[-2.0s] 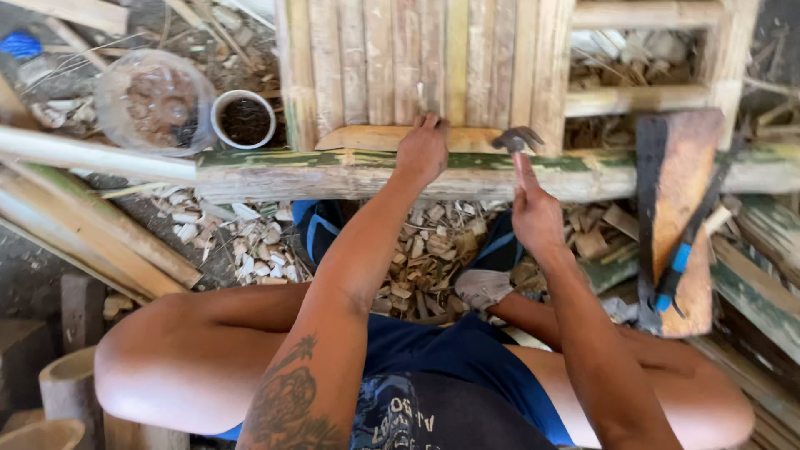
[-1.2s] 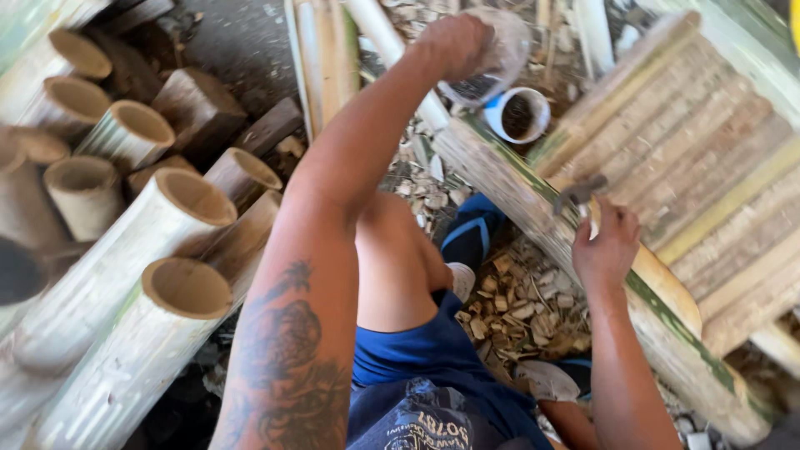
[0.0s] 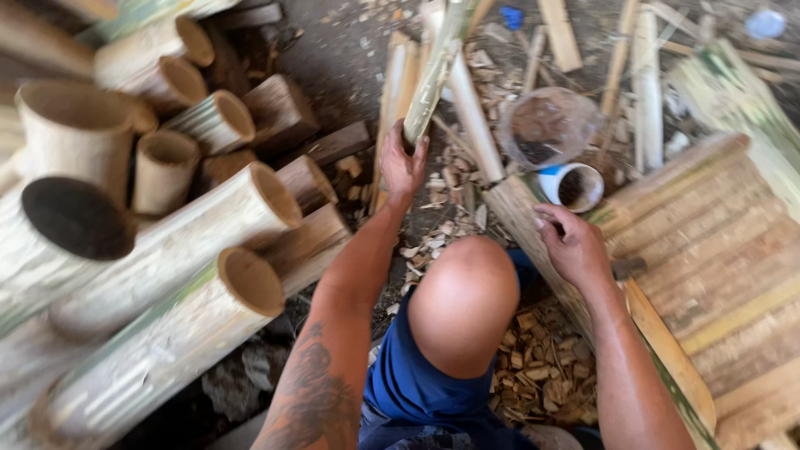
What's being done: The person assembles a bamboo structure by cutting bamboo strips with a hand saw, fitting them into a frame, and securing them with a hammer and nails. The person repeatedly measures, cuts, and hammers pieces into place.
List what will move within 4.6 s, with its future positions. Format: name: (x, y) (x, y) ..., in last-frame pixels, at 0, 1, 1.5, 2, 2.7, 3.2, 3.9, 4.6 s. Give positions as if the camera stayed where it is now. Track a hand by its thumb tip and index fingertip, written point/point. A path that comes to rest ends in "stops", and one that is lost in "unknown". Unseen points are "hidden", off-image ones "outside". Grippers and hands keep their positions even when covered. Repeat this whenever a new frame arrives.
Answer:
green bamboo strip: (440, 63) outside outside outside outside outside outside outside
left hand: (423, 139)/(401, 118) outside outside outside outside outside outside outside
right hand: (539, 222)/(538, 208) outside outside outside outside outside outside outside

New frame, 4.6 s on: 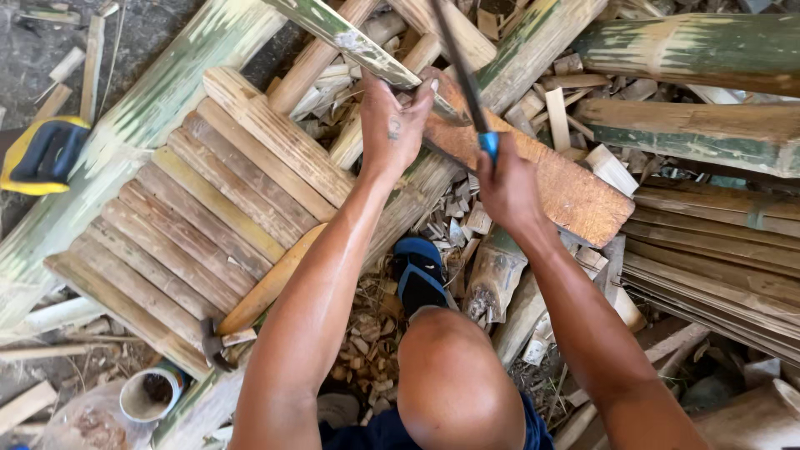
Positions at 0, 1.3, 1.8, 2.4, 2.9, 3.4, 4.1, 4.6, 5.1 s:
green bamboo strip: (344, 35) (327, 50) (393, 35) (389, 36) (393, 29) (381, 32) (382, 31) (361, 37) (334, 36)
machete with blue handle: (462, 75) (490, 83) (506, 71) (446, 92) (474, 77) (504, 70) (453, 73) (447, 80) (445, 72)
left hand: (436, 74)/(397, 39) (409, 68)/(343, 27) (440, 69)/(411, 24) (447, 73)/(412, 29) (444, 66)/(411, 33) (437, 66)/(403, 32) (437, 65)/(389, 18) (410, 58)/(362, 22) (392, 51)/(328, 15)
right hand: (490, 158)/(490, 154) (487, 156)/(498, 147) (499, 133)/(507, 122) (467, 151)/(482, 131) (489, 152)/(492, 150) (501, 143)/(500, 142) (468, 137)/(480, 134) (460, 145)/(473, 138) (459, 134)/(469, 129)

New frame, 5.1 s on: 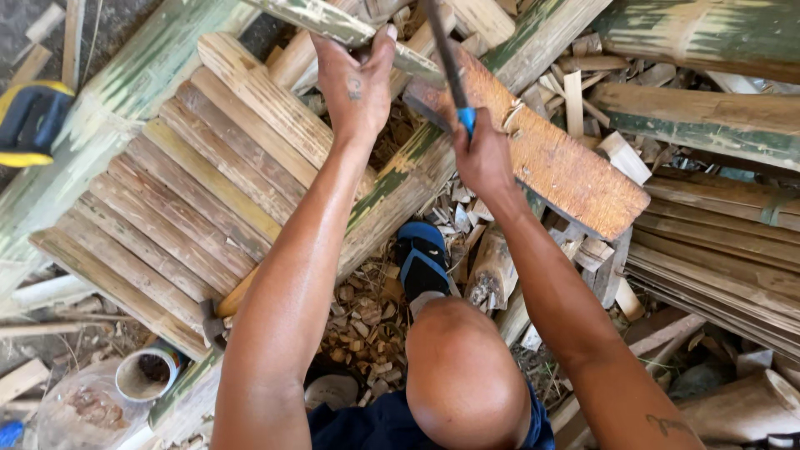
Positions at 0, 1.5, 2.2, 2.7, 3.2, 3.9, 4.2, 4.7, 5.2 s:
green bamboo strip: (331, 22) (277, 145) (238, 145) (227, 150) (192, 164) (191, 152) (280, 184) (464, 244) (467, 244)
machete with blue handle: (448, 60) (452, 56) (365, 105) (404, 103) (384, 104) (358, 153) (432, 96) (529, 88) (502, 75)
left hand: (392, 39)/(325, 0) (365, 87)/(321, 91) (228, 175)/(217, 134) (219, 182)/(196, 151) (221, 163)/(200, 142) (210, 158)/(183, 128) (294, 197)/(276, 153) (477, 185)/(482, 185) (481, 163)/(484, 187)
right hand: (461, 126)/(472, 121) (431, 134)/(426, 146) (402, 198)/(408, 204) (428, 194)/(433, 195) (410, 191)/(415, 195) (424, 224)/(408, 177) (476, 205)/(483, 175) (522, 187)/(542, 164) (511, 171)/(518, 160)

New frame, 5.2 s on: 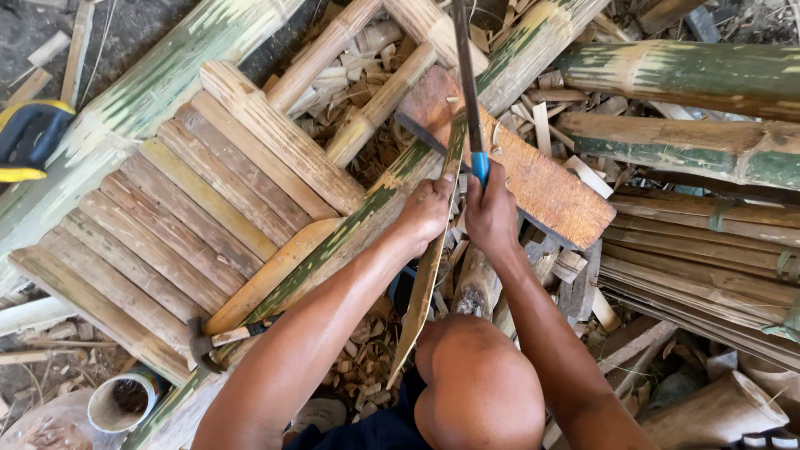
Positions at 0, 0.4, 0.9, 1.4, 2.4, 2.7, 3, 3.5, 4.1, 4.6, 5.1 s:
green bamboo strip: (431, 250) (440, 254) (437, 255) (430, 262) (406, 271) (400, 276) (403, 266) (395, 269) (199, 191) (196, 177) (198, 175)
machete with blue handle: (469, 87) (476, 94) (503, 173) (462, 112) (546, 128) (465, 114) (483, 145) (479, 105) (348, 137) (366, 136) (370, 128)
left hand: (447, 171)/(450, 195) (462, 177)/(467, 201) (451, 182)/(451, 201) (454, 185)/(449, 204) (436, 200)/(434, 218) (432, 204)/(431, 227) (433, 197)/(436, 217) (429, 204)/(423, 211) (238, 187)/(219, 146) (218, 177)/(207, 148) (198, 202)/(200, 160)
right hand: (475, 180)/(483, 170) (468, 178)/(477, 172) (489, 184)/(485, 183) (476, 184)/(481, 181) (500, 210)/(510, 193) (463, 195)/(473, 190) (472, 186)/(482, 182) (470, 183)/(484, 173) (404, 216)/(410, 218) (410, 215)/(416, 218) (413, 214)/(417, 213)

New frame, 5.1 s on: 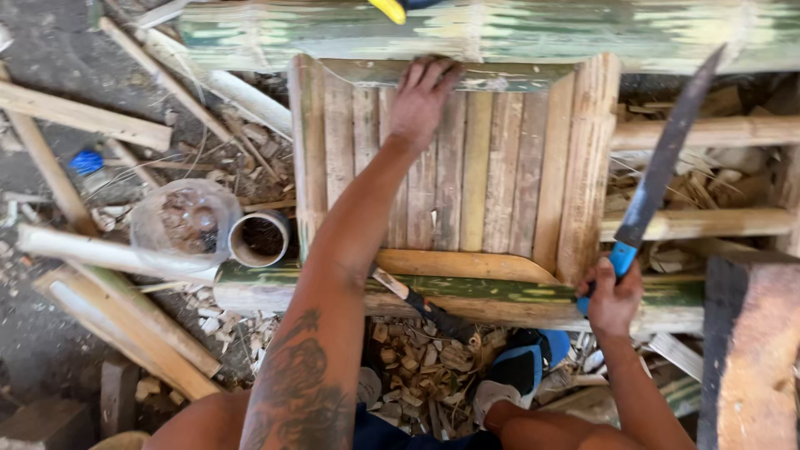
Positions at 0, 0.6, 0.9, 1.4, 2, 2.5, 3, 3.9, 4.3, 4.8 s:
green bamboo strip: (444, 76) (434, 71) (431, 67) (532, 199) (599, 170) (603, 146) (592, 95) (438, 119) (439, 55) (451, 47)
machete with blue handle: (662, 160) (674, 157) (683, 156) (730, 210) (706, 194) (720, 220) (711, 211) (719, 314) stops
left hand: (423, 99)/(458, 64) (441, 91)/(451, 56) (443, 89)/(447, 54) (560, 210)/(581, 180) (681, 217)/(666, 207) (679, 205)/(683, 173) (655, 167)/(640, 156) (478, 145)/(498, 113) (466, 67)/(490, 49) (476, 64)/(474, 34)
right hand: (603, 258)/(604, 258) (603, 254)/(606, 250) (607, 253)/(607, 248) (640, 279)/(652, 277) (642, 269)/(660, 267) (655, 284)/(665, 277) (662, 281)/(646, 283) (585, 225)/(595, 214) (531, 230)/(539, 218) (535, 243)/(543, 233)

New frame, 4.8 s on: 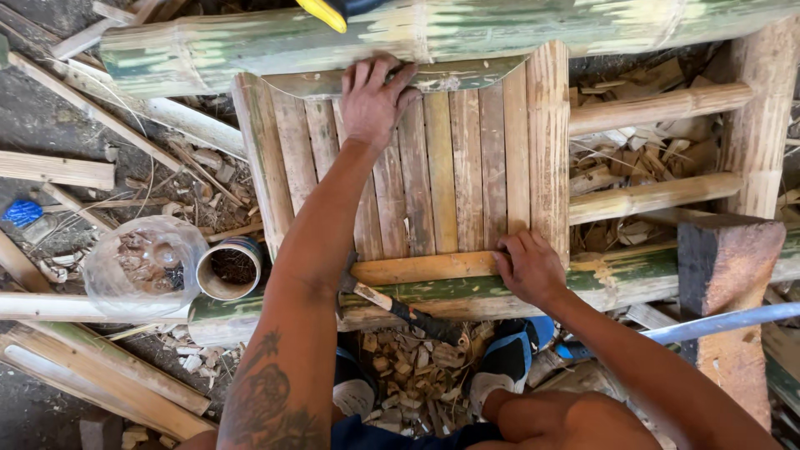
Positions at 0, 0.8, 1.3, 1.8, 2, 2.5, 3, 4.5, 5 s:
claw hammer with black grip: (394, 306) (364, 307) (368, 304) (373, 296) (377, 279) (550, 111) (561, 91) (533, 111) (546, 110)
green bamboo strip: (394, 80) (397, 104) (397, 104) (397, 104) (397, 104) (376, 68) (371, 74) stops
small metal nail: hidden hidden hidden (162, 249) (193, 199) (446, 52) (463, 53) stops
left hand: (418, 95)/(413, 67) (197, 266)/(200, 261) (208, 261)/(204, 255) (168, 253)/(174, 243) (203, 209)/(194, 189) (446, 50)/(451, 40) (462, 50)/(464, 47) (437, 80)/(439, 53) (434, 76)/(434, 52)
right hand: (497, 261)/(504, 251) (351, 314)/(366, 293) (357, 309)/(370, 295) (360, 306)/(374, 289) (368, 281)/(378, 272) (554, 137)/(557, 129) (565, 104)/(573, 93) (534, 96)/(550, 91) (538, 81)/(550, 76)

